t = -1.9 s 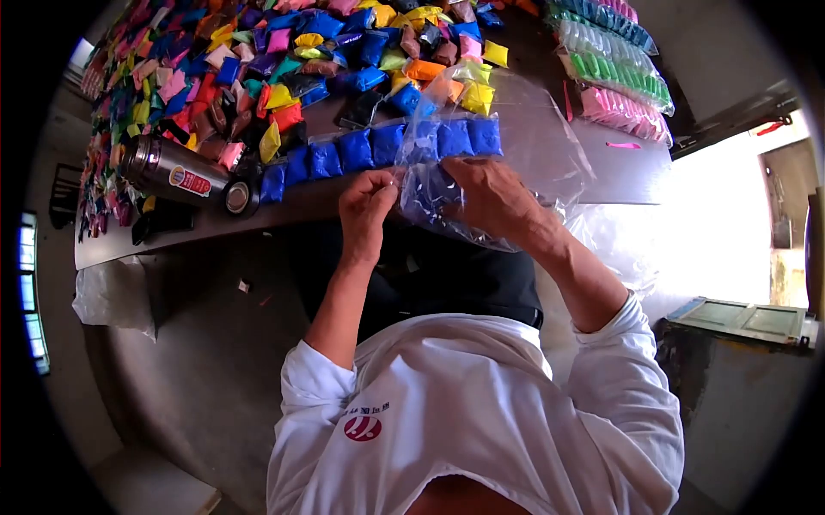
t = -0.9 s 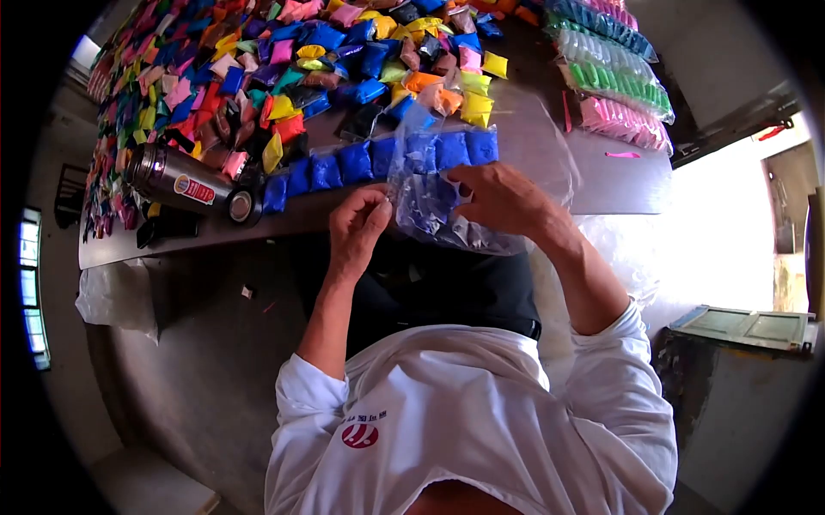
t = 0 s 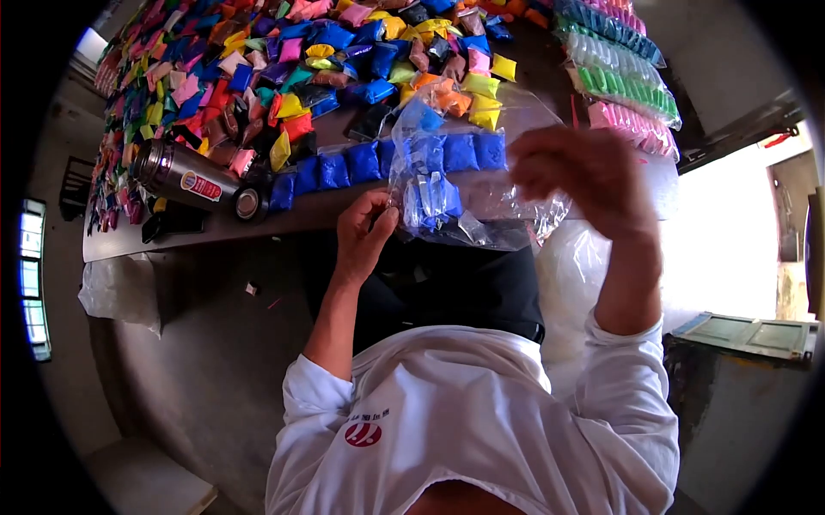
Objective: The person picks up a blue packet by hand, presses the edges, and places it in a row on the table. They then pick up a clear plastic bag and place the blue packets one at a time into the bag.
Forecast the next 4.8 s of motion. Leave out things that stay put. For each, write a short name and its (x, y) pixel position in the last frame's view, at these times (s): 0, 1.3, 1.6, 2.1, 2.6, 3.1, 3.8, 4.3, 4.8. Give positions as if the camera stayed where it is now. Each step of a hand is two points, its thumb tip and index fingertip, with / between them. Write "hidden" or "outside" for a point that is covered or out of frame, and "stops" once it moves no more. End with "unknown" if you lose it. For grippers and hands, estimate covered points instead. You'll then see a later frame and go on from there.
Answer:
pair of blue packets: (474, 151) (464, 149) (486, 143) (624, 194) (485, 183) (474, 196) (470, 200) stops
right hand: (534, 163)/(518, 155) (502, 117)/(471, 104) (529, 111)/(495, 114) (634, 225)/(646, 134) (476, 192)/(494, 153) (481, 216)/(470, 171) (463, 46)/(449, 42) (434, 140)/(433, 131) (437, 158)/(436, 129)

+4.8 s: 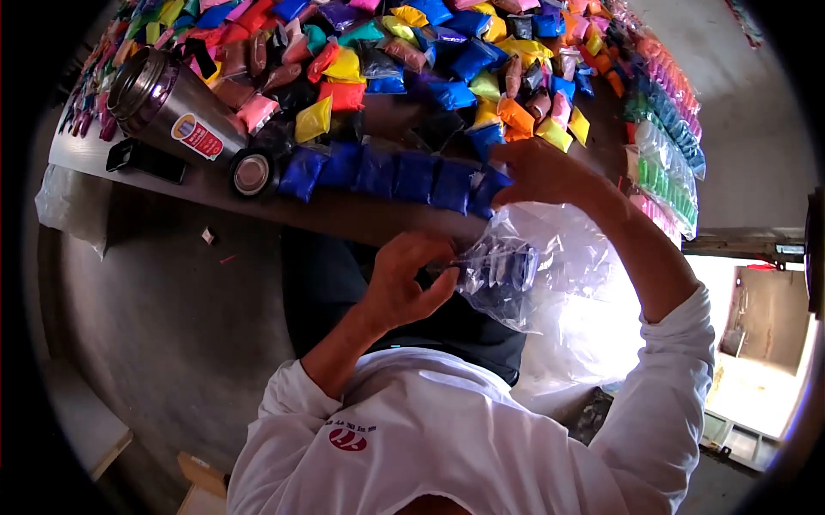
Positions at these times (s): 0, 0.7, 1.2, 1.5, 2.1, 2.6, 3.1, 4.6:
clear plastic bag: (541, 264) (536, 255) (547, 246) (534, 246) (546, 250) (546, 250) (535, 254) (527, 268)
pair of blue packets: (522, 269) (524, 264) (527, 266) (527, 267) (529, 266) (528, 266) (529, 272) (536, 281)
pair of blue packets: (470, 188) (460, 188) (672, 183) (587, 263) (560, 272) (553, 271) (551, 270) (559, 285)
right hand: (498, 205)/(506, 171) (471, 198)/(454, 156) (671, 198)/(672, 142) (575, 274)/(598, 247) (560, 286)/(583, 268) (554, 290)/(570, 270) (548, 295)/(568, 269) (426, 190)/(426, 156)

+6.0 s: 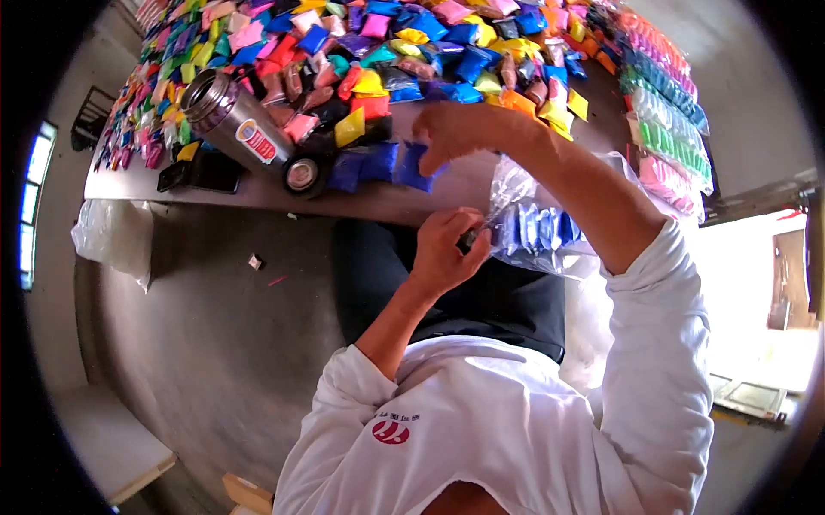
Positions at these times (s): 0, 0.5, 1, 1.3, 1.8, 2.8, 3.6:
clear plastic bag: (548, 219) (559, 206) (563, 207) (564, 211) (563, 211) (560, 208) (569, 209)
pair of blue packets: (419, 166) (636, 214) (609, 224) (597, 228) (592, 226) (587, 228) (602, 232)
right hand: (427, 171)/(424, 141) (631, 232)/(644, 196) (603, 234)/(622, 218) (596, 249)/(611, 231) (605, 236)/(609, 234) (600, 235)/(600, 215) (628, 228)/(630, 227)

